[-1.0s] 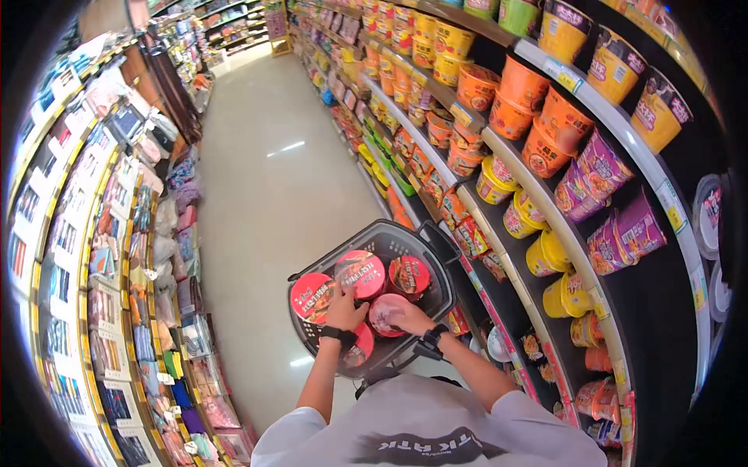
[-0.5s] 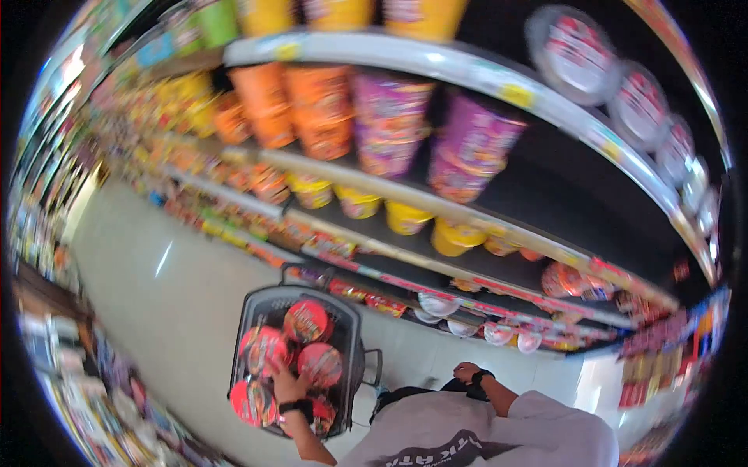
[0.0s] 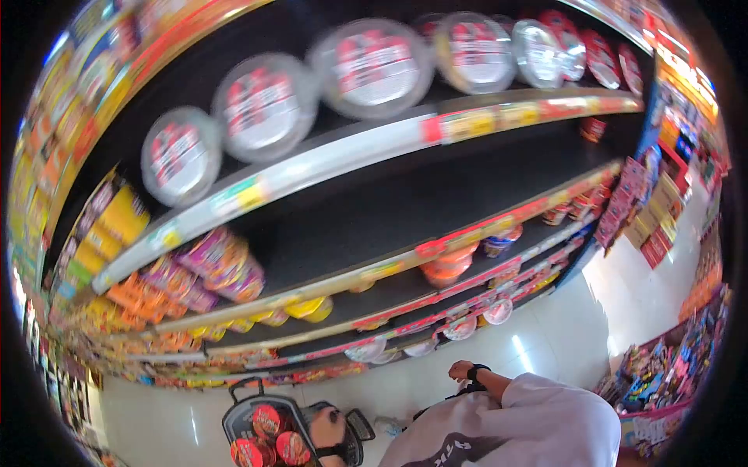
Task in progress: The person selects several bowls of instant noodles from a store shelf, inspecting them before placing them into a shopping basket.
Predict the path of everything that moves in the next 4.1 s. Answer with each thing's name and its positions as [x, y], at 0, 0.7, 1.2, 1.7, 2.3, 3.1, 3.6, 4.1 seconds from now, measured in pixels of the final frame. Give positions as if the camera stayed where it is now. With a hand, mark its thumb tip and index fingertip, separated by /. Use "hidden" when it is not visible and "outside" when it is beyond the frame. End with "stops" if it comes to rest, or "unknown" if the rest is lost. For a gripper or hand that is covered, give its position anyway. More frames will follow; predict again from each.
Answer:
red instant noodle bowl: [593, 128] [593, 128] [593, 128] [589, 127] [586, 126] [604, 195] [562, 331] [423, 443]
left hand: [342, 417]/[334, 412] [560, 336]/[560, 333] [611, 245]/[611, 245] [613, 186]/[613, 181] [613, 200]/[612, 197] [607, 316]/[602, 313] [567, 344]/[543, 342] outside/[410, 459]
right hand: [450, 376]/[452, 380] [555, 394]/[552, 398] [592, 323]/[589, 326] [613, 127]/[607, 133] [603, 117]/[600, 121] [627, 206]/[621, 205] [585, 318]/[589, 324] [439, 433]/[451, 432]

